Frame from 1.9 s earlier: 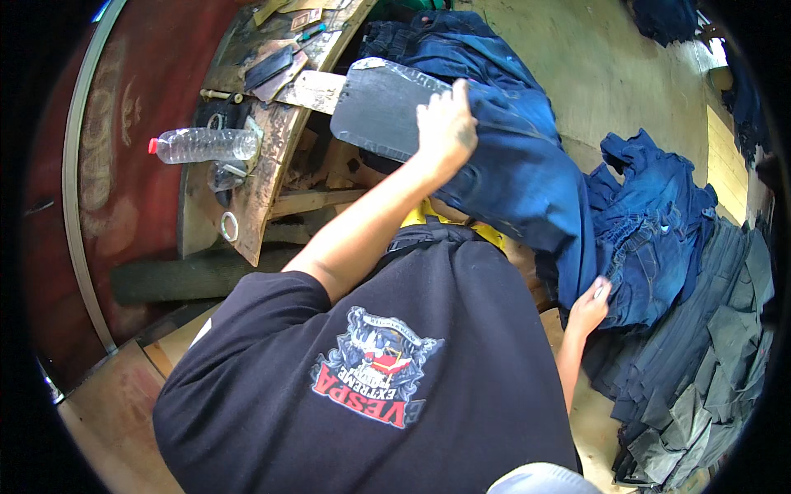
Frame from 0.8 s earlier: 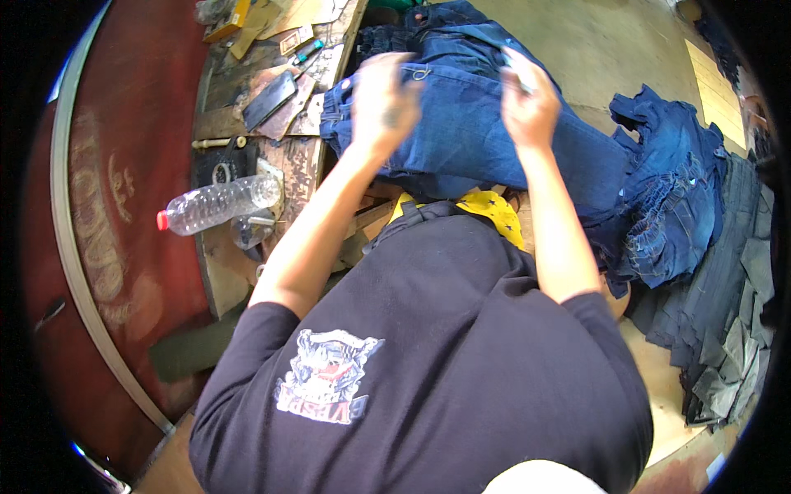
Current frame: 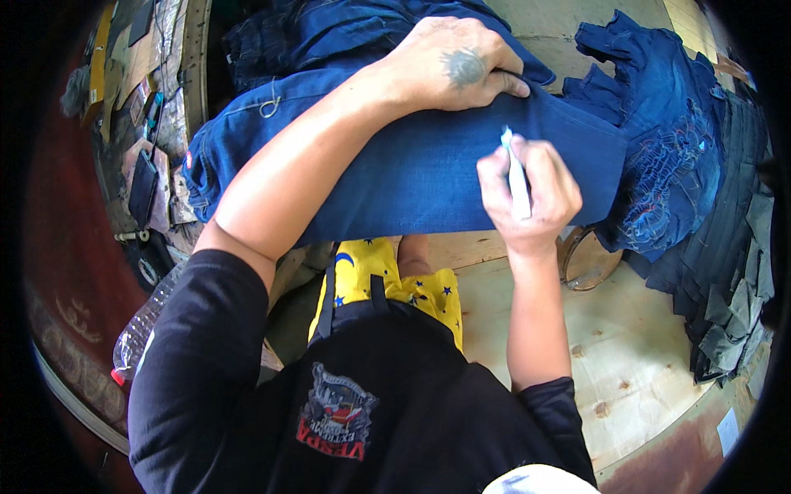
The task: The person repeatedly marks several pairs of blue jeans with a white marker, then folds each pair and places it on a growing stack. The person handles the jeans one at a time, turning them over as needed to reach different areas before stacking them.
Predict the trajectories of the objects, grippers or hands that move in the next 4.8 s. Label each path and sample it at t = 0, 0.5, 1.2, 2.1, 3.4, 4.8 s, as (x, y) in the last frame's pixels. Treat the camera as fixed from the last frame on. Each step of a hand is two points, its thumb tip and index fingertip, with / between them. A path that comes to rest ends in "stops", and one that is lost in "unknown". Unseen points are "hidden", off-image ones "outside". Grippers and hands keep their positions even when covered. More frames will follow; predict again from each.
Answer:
white pen-shaped marking tool: (518, 179) (498, 208) (517, 165) (526, 158) (531, 178) (577, 143)
blue jeans: (433, 167) (433, 166) (435, 170) (433, 168) (444, 171) (376, 153)
left hand: (518, 89)/(512, 72) (521, 87)/(499, 78) (514, 87)/(501, 79) (524, 86)/(496, 80) (523, 90)/(503, 85) (487, 155)/(489, 169)
right hand: (508, 150)/(512, 146) (493, 178)/(497, 180) (506, 133)/(513, 140) (516, 130)/(523, 128) (521, 145)/(528, 148) (537, 144)/(545, 164)

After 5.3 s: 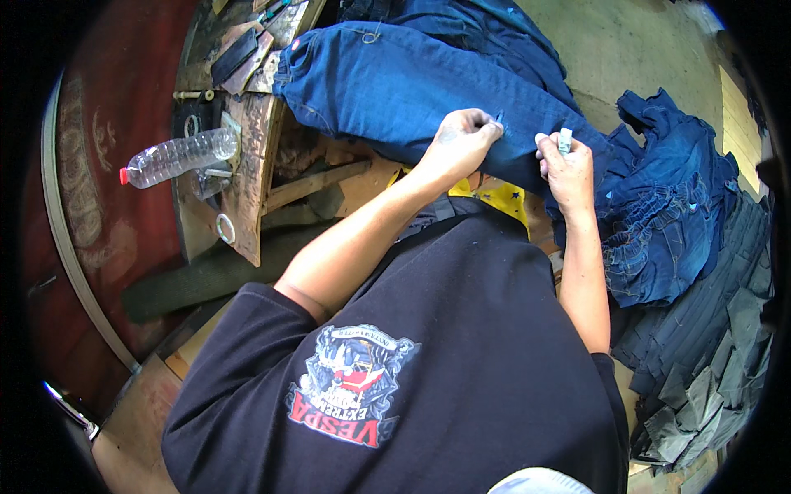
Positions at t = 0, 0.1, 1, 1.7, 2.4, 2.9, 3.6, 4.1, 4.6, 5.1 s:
white pen-shaped marking tool: (565, 142) (566, 143) (564, 148) (565, 149) (606, 162) (617, 130) (420, 99) (426, 94) (419, 99) (424, 95)
blue jeans: (426, 93) (424, 92) (428, 93) (422, 90) (447, 97) (459, 107) (466, 92) (412, 89) (407, 85) (406, 81)
left hand: (497, 123)/(497, 133) (480, 113)/(482, 122) (493, 126)/(489, 138) (490, 113)/(486, 128) (327, 51)/(321, 34) (396, 67)/(397, 55) (446, 61)/(452, 49) (442, 59)/(442, 52) (445, 53)/(439, 48) (445, 49)/(437, 42)
right hand: (539, 137)/(539, 154) (539, 137)/(540, 154) (537, 137)/(538, 160) (539, 137)/(540, 159) (609, 148)/(617, 141) (604, 99)/(606, 102) (425, 80)/(424, 76) (433, 77)/(432, 75) stops

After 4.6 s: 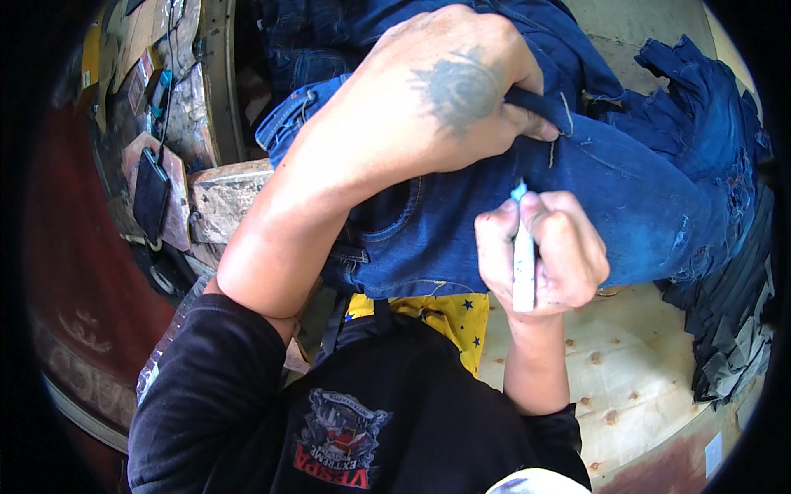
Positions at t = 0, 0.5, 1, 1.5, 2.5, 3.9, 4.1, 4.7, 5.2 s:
white pen-shaped marking tool: (523, 251) (530, 237) (532, 237) (538, 236) (548, 253) (552, 235) (555, 245) stops
blue jeans: (482, 204) (483, 204) (483, 200) (484, 201) (494, 202) (499, 194) (497, 199) stops
left hand: (540, 121)/(516, 101) (546, 117)/(515, 93) (545, 130)/(510, 113) (548, 130)/(512, 113) (548, 133)/(530, 79) (545, 104)/(546, 84) (522, 102)/(524, 82) (543, 115)/(539, 94) (548, 110)/(545, 93)
right hand: (514, 188)/(523, 192) (525, 189)/(533, 196) (532, 190)/(536, 191) (535, 185)/(544, 192) (542, 203)/(554, 211) (548, 184)/(554, 196) (548, 187)/(553, 207) (548, 185)/(553, 203) (550, 185)/(557, 195)

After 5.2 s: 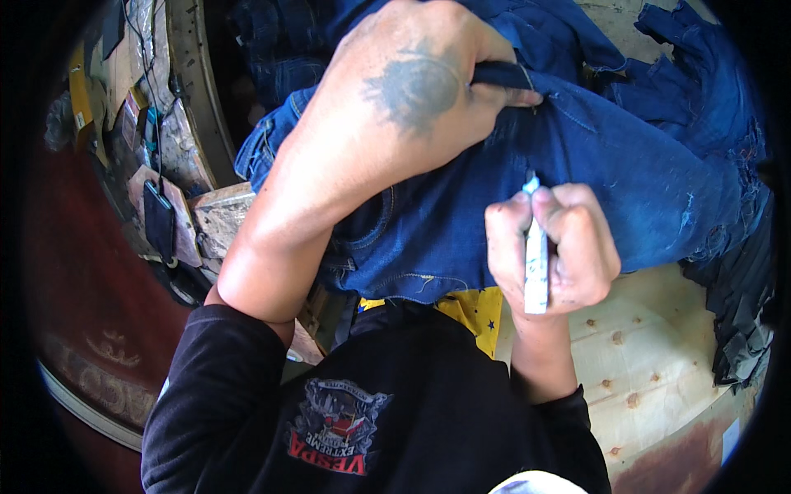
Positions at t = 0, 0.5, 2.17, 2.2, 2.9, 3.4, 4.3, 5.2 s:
white pen-shaped marking tool: (535, 247) (540, 250) (589, 347) (563, 351) (527, 391) (551, 355) (506, 397) (730, 234)
blue jeans: (470, 198) (468, 200) (523, 74) (525, 73) (528, 92) (518, 91) (523, 91) (479, 92)
left hand: (519, 97)/(516, 78) (512, 95)/(500, 74) (463, 279)/(485, 242) (459, 281)/(482, 242) (428, 359)/(463, 302) (424, 350)/(458, 295) (407, 391)/(446, 344) (380, 312)/(366, 229)
right hand: (529, 178)/(535, 190) (533, 188)/(542, 196) (574, 354)/(592, 334) (540, 357)/(562, 340) (516, 395)/(514, 376) (555, 366)/(553, 337) (506, 413)/(503, 381) (716, 244)/(745, 210)

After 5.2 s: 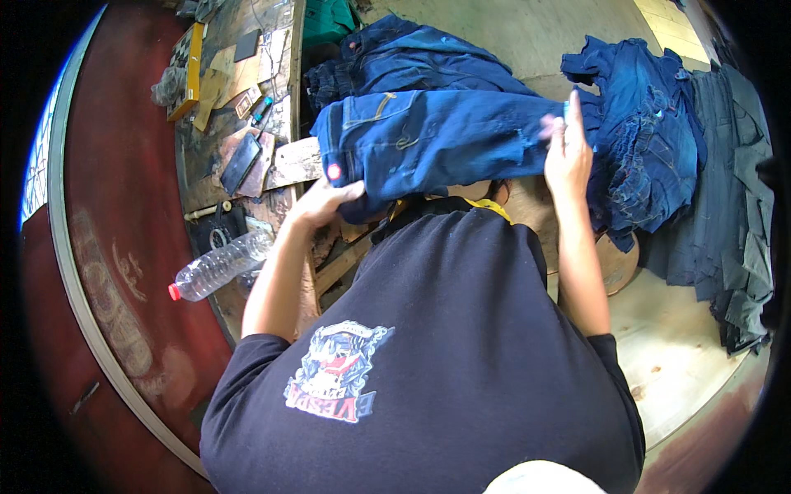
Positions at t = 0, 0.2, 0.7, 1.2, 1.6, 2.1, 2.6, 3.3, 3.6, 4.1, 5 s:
white pen-shaped marking tool: (567, 114) (580, 113) (738, 107) (662, 130) (710, 164) (659, 62) (502, 7) (616, 115) (537, 70) (516, 63) (527, 138)
blue jeans: (445, 138) (445, 137) (634, 100) (434, 66) (423, 60) stops
blue jeans: (649, 148) (649, 148) (649, 148) (646, 161) (654, 168) (618, 123) (562, 171) (579, 146) (577, 143) (438, 143) (474, 152)
left hand: (369, 189)/(368, 165) (343, 230)/(328, 212) (619, 96)/(603, 62) (395, 42)/(362, 25) (661, 190)/(659, 157) (659, 165)/(624, 167) (551, 176)/(530, 181) (552, 166)/(554, 166) (548, 190)/(522, 193) (312, 167)/(332, 154) (450, 79)/(425, 51)
right hand: (558, 122)/(570, 97) (571, 125)/(572, 109) (736, 99)/(737, 93) (635, 128)/(654, 125) (693, 157)/(701, 151) (641, 82)/(645, 68) (480, 25)/(487, 22) (603, 104)/(604, 111) (524, 90)/(529, 84) (497, 77)/(496, 63) (508, 142)/(513, 117)

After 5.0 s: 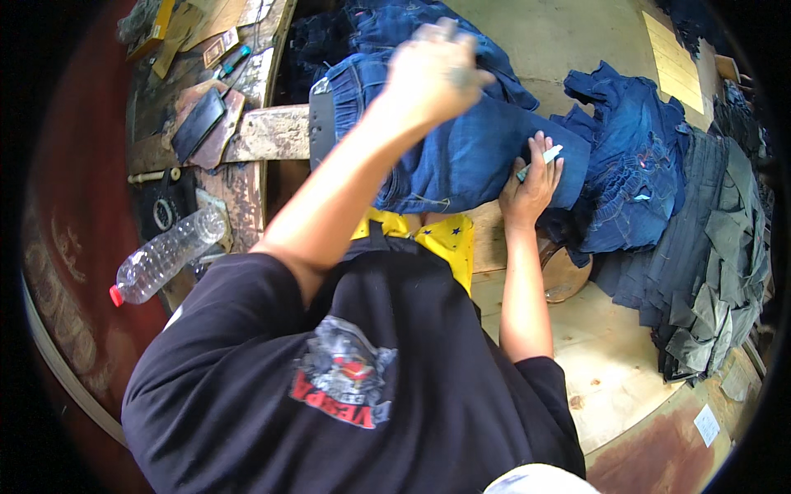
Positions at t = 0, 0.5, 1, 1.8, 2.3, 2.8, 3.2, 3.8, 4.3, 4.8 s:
white pen-shaped marking tool: (539, 163) (560, 143) (471, 168) (481, 133) (485, 147) (478, 158) (483, 145) (485, 158) stops
blue jeans: (463, 148) (455, 144) (437, 136) (437, 135) (438, 137) (442, 131) (441, 135) (441, 134) (442, 131) (444, 127)
left hand: (485, 80)/(464, 37) (485, 117)/(463, 82) (478, 105)/(470, 91) (468, 83)/(476, 75) stops
right hand: (516, 159)/(532, 137) (551, 147)/(572, 123) (461, 154)/(468, 148) (477, 116)/(480, 119) (478, 131)/(482, 124) (475, 142)/(476, 138) (478, 130)/(481, 127) (478, 139)/(481, 137) stops

